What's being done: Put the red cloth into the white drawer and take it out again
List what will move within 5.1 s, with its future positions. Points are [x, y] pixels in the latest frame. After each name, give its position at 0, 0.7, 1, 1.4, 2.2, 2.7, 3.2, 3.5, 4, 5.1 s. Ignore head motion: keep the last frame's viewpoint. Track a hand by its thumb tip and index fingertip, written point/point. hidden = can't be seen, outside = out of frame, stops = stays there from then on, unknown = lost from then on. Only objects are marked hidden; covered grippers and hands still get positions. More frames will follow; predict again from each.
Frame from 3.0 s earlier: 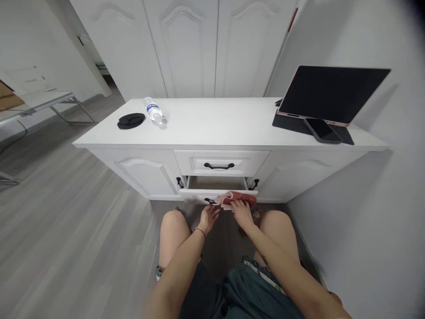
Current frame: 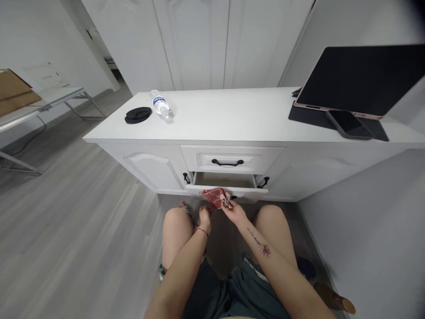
red cloth with white lettering: [215, 198] [237, 198] [247, 199] [260, 200] [250, 213] [238, 211] [239, 244] [229, 269] [235, 254] [240, 243]
white drawer with black handle: [226, 193] [223, 193] [224, 194] [225, 193] [225, 180] stops
left hand: [209, 205]/[210, 205] [219, 198]/[218, 200] [223, 196]/[219, 199] [223, 195]/[219, 198] [223, 182]/[219, 185] [223, 183]/[223, 188] [228, 227]/[230, 220] [214, 252]/[218, 246] [225, 257]/[223, 242] [227, 244]/[226, 241]
right hand: [228, 200]/[227, 193] [251, 200]/[249, 193] [260, 202]/[260, 196] [272, 204]/[273, 199] [254, 213]/[256, 210] [256, 209]/[251, 207] [248, 229]/[244, 232] [244, 258]/[236, 255] [245, 251]/[236, 239] [246, 238]/[238, 232]

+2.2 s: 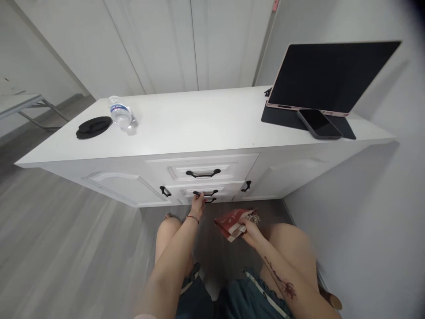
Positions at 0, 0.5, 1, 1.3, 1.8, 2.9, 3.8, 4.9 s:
red cloth with white lettering: [234, 222] [221, 224] [219, 269] [209, 302] [217, 280] [223, 263] hidden [244, 228]
white drawer with black handle: [203, 169] [203, 169] [203, 169] [203, 169] [203, 169] [203, 169] [203, 169] [202, 186]
left hand: [204, 192]/[201, 196] [205, 193]/[205, 198] [205, 253]/[208, 242] [192, 284]/[198, 272] [206, 286]/[205, 265] [210, 267]/[209, 262] [196, 231]/[193, 224] [194, 188]/[192, 192]
right hand: [238, 223]/[240, 219] [239, 219]/[234, 217] [229, 248]/[225, 253] [224, 289]/[216, 284] [226, 277]/[218, 260] [228, 257]/[221, 250] unknown

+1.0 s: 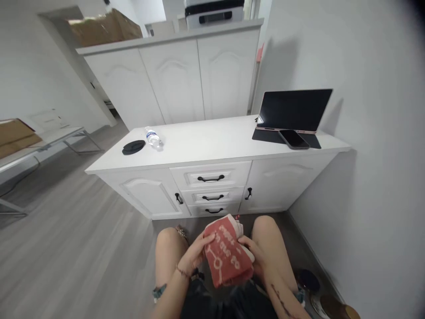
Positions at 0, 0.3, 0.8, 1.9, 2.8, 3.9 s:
red cloth with white lettering: [227, 253] [220, 279] [226, 265] [231, 254] hidden [244, 216]
white drawer with black handle: [211, 175] [211, 175] [211, 175] [211, 175] [211, 175] [212, 187]
left hand: [215, 236]/[218, 231] [205, 265]/[210, 260] [216, 270]/[215, 255] [219, 257]/[219, 255] [208, 222]/[204, 219] [206, 187]/[204, 191]
right hand: [235, 237]/[231, 241] [231, 264]/[225, 263] [233, 258]/[226, 250] [235, 247]/[229, 244] unknown

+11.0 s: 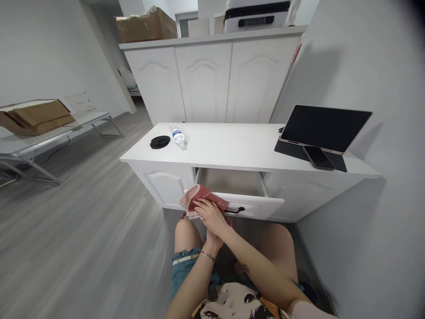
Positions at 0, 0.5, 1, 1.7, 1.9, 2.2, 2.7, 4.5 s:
red cloth with white lettering: [203, 199] [208, 205] [227, 201] [263, 215] [255, 217] [239, 219] [196, 212] hidden
white drawer with black handle: hidden hidden [233, 206] [230, 204] [230, 204] [230, 204] [230, 204] [228, 198]
right hand: [203, 218]/[192, 212] [207, 221]/[206, 204] [227, 216]/[222, 206] [259, 222]/[259, 214] [249, 221]/[251, 214] [233, 217]/[236, 214] [204, 210]/[205, 208] unknown

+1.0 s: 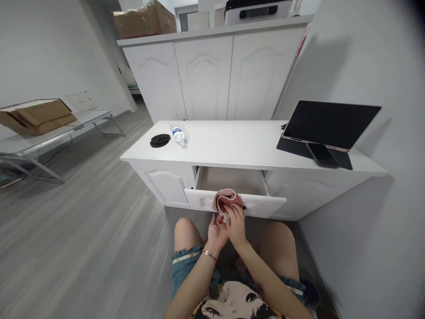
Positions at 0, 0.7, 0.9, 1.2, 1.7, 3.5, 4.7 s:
red cloth with white lettering: [227, 200] [264, 214] [257, 215] [240, 217] [196, 211] hidden [239, 246]
white drawer with black handle: [234, 205] [231, 203] [231, 203] [231, 203] [231, 203] [229, 196] [228, 178]
left hand: [218, 213]/[222, 209] [216, 212]/[220, 212] [216, 213]/[220, 211] [212, 217]/[215, 214] [195, 236]/[195, 235] [229, 200]/[224, 202] [233, 208]/[235, 213]
right hand: [227, 215]/[223, 204] [261, 221]/[260, 213] [250, 220]/[252, 213] [234, 216]/[237, 213] [205, 209]/[206, 206] unknown

